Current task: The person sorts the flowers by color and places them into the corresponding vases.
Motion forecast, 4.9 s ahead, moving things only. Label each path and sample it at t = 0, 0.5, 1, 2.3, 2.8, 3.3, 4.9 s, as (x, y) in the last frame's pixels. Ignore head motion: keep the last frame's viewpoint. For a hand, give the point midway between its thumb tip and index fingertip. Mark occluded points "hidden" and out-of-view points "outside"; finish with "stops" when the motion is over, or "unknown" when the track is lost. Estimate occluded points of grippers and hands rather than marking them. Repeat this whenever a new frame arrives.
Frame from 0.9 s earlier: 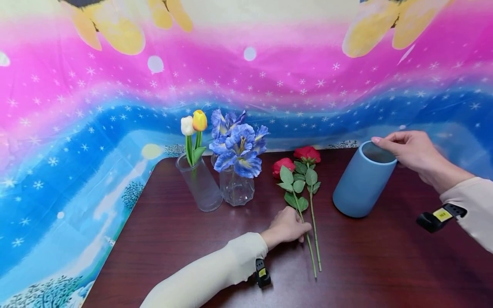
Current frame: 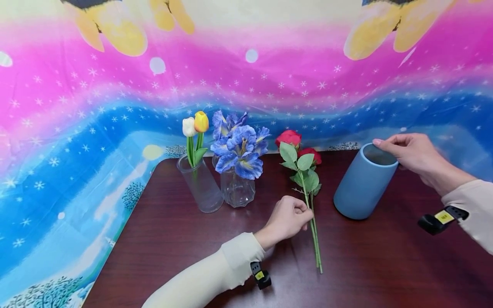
red rose with light green leaves: (305, 192) (308, 181) (306, 166) (313, 116) (318, 99) (330, 83) (347, 101)
left hand: (313, 219) (317, 211) (318, 200) (333, 151) (341, 136) (354, 122) (373, 132)

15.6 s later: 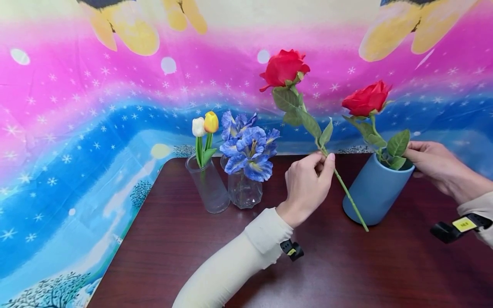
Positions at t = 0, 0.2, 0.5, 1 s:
red rose with dark green leaves: (320, 145) (321, 142) (321, 134) hidden
left hand: (334, 165) (335, 161) (337, 152) unknown

